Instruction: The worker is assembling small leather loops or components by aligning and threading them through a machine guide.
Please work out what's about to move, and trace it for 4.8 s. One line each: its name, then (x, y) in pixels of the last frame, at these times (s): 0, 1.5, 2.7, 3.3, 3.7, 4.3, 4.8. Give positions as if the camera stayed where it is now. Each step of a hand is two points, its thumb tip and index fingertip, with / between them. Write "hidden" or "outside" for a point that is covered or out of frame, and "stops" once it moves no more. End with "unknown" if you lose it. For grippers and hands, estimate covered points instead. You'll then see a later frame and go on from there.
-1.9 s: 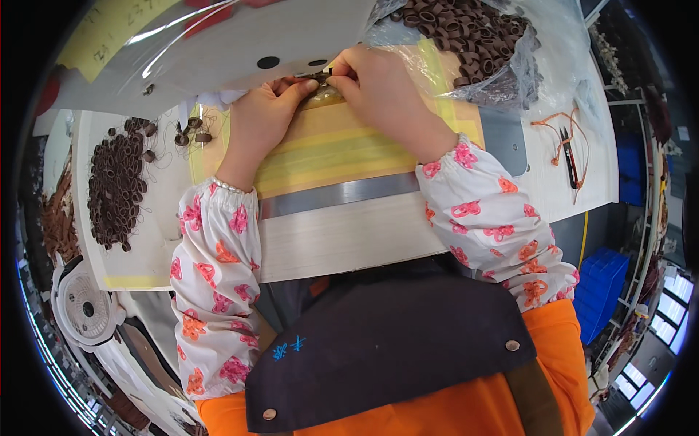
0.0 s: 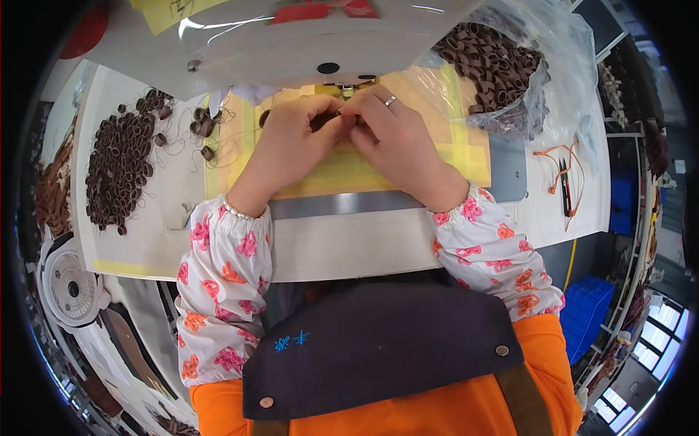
small brown leather loop: (331, 116) (348, 92) (348, 89) (235, 146) stops
small brown leather loop: hidden hidden hidden (364, 156) (340, 102) (353, 92) (356, 91)
left hand: (353, 122)/(343, 119) (339, 91)/(327, 91) (325, 105)/(325, 99) (332, 125)/(334, 116) (340, 112)/(333, 104) (339, 96)/(322, 109) (345, 91)/(331, 99)
right hand: (355, 124)/(357, 116) (363, 90)/(371, 87) (354, 93)/(370, 88) (354, 158)/(358, 145) (348, 106)/(361, 104) (364, 93)/(370, 92) (367, 91)/(375, 89)

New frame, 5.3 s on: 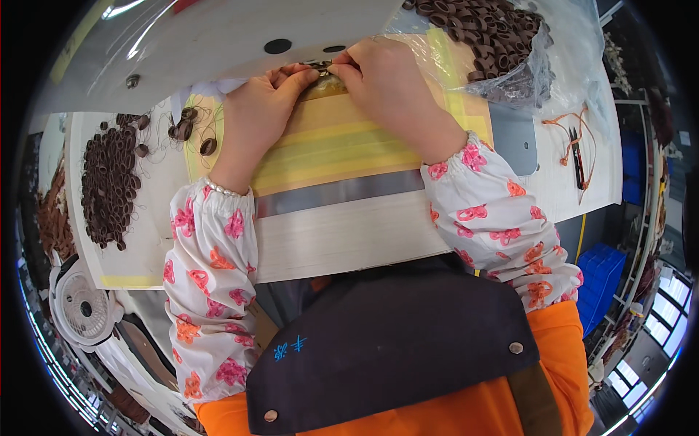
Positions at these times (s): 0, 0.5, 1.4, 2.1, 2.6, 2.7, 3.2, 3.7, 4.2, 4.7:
small brown leather loop: (323, 71) (334, 67) (229, 104) (229, 104) (229, 104) (229, 104) hidden hidden hidden hidden
small brown leather loop: hidden hidden (345, 68) (307, 96) (329, 75) (332, 73) (330, 68) (324, 69) (326, 64) (287, 85)
left hand: (313, 72)/(297, 85) (324, 68)/(309, 83) (316, 78)/(297, 80) (333, 96)/(328, 91) (324, 78)/(311, 78) (324, 74)/(313, 76) (324, 68)/(314, 74) (313, 69)/(309, 72) (320, 68)/(308, 77) (330, 126)/(336, 117)
right hand: (338, 69)/(348, 63) (347, 65)/(354, 57) (353, 76)/(347, 64) (336, 108)/(325, 90) (341, 76)/(344, 65) (345, 69)/(351, 65) (345, 64)/(353, 63) (342, 66)/(352, 62) (339, 66)/(354, 65) (333, 94)/(342, 87)

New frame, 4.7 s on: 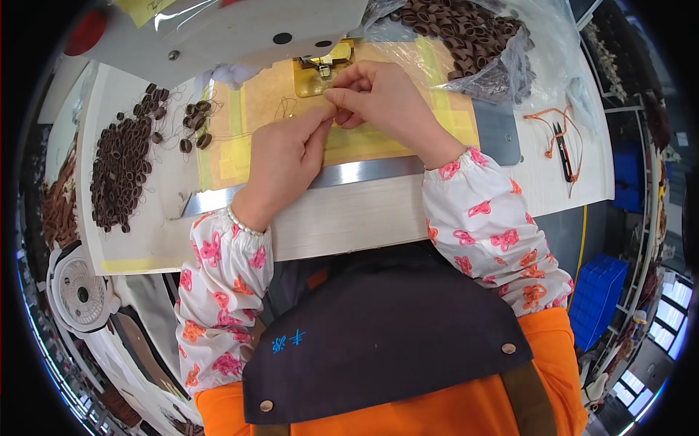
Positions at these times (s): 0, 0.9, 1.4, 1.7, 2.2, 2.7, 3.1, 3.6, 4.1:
small brown leather loop: (291, 86) (219, 133) (219, 133) (219, 133) (219, 133) (219, 133) (219, 133) hidden hidden
small brown leather loop: hidden (324, 84) (329, 74) (328, 75) (321, 74) (324, 72) (306, 90) hidden hidden
left hand: (326, 120)/(332, 114) (320, 88)/(313, 86) (327, 72)/(306, 95) (316, 78)/(305, 90) (311, 76)/(302, 83) (315, 75)/(302, 85) (301, 109)/(283, 123) (278, 100)/(271, 73) (314, 85)/(304, 87)
right hand: (330, 93)/(338, 89) (336, 81)/(345, 79) (344, 71)/(349, 68) (341, 72)/(346, 69) (336, 69)/(347, 67) (336, 70)/(345, 66) (414, 28)/(416, 23) (415, 30)/(405, 14) (340, 82)/(334, 71)

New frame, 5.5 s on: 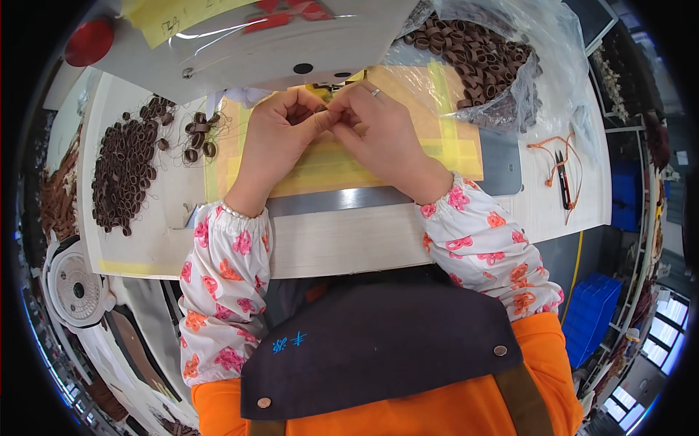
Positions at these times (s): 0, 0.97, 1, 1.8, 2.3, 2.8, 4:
small brown leather loop: (325, 111) (339, 97) (339, 97) (340, 95) (331, 94) (333, 91) (249, 122)
left hand: (333, 113)/(326, 110) (331, 99)/(321, 100) (331, 98)/(321, 100) (331, 95)/(323, 99) (323, 97)/(311, 100) (313, 101)/(315, 95) (322, 125)/(323, 109)
right hand: (336, 121)/(338, 108) (350, 95)/(351, 89) (350, 95)/(351, 89) (353, 92)/(365, 90) (344, 94)/(357, 90) (347, 99)/(359, 91) (341, 121)/(352, 115)

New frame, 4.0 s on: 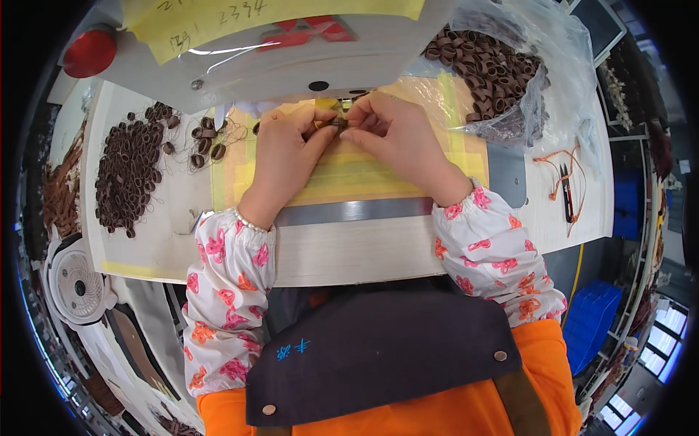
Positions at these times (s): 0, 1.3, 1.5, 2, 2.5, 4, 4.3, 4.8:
small brown leather loop: (340, 123) (349, 102) (350, 101) (349, 101) (257, 143) (260, 130) stops
small brown leather loop: hidden hidden hidden hidden hidden (319, 135) (347, 123) (349, 102)
left hand: (331, 133)/(332, 117) (339, 103)/(325, 104) (340, 101)/(327, 105) (335, 102)/(325, 106) (236, 144)/(232, 154) (343, 140)/(333, 135) (342, 127)/(334, 124) (342, 103)/(331, 104)
right hand: (351, 131)/(361, 124) (361, 100)/(370, 96) (359, 101)/(370, 95) (356, 101)/(366, 96) (436, 51)/(439, 46) (343, 144)/(335, 130) (348, 131)/(351, 117) (359, 102)/(362, 95)

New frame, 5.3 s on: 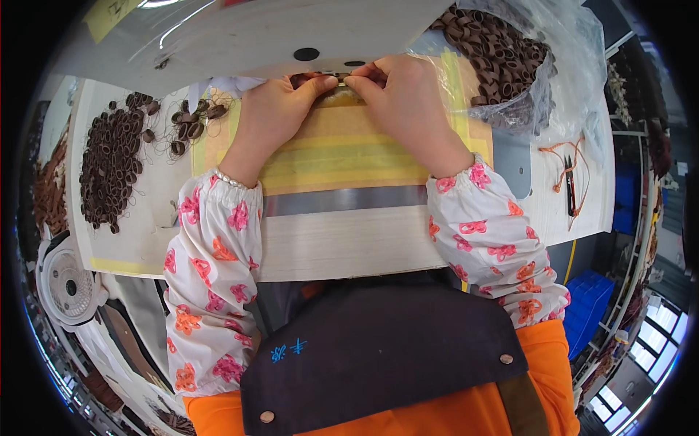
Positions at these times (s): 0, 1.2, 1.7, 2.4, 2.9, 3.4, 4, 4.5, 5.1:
small brown leather loop: hidden hidden (342, 165) (341, 86) (344, 87) (346, 83) (345, 81) (269, 122) (251, 118)
left hand: (334, 79)/(324, 78) (322, 110)/(327, 103) (335, 118)/(343, 111) (335, 92)/(321, 95) (338, 84)/(317, 96) (335, 85)/(321, 87) (339, 83)/(316, 99) (260, 133)/(246, 151) unknown
right hand: (355, 79)/(363, 77) (346, 84)/(361, 80) (344, 168)/(342, 161) (355, 89)/(363, 85) (360, 83)/(365, 80) (359, 82)/(369, 77) (356, 83)/(367, 79) (355, 102)/(368, 97) (352, 118)/(362, 112)

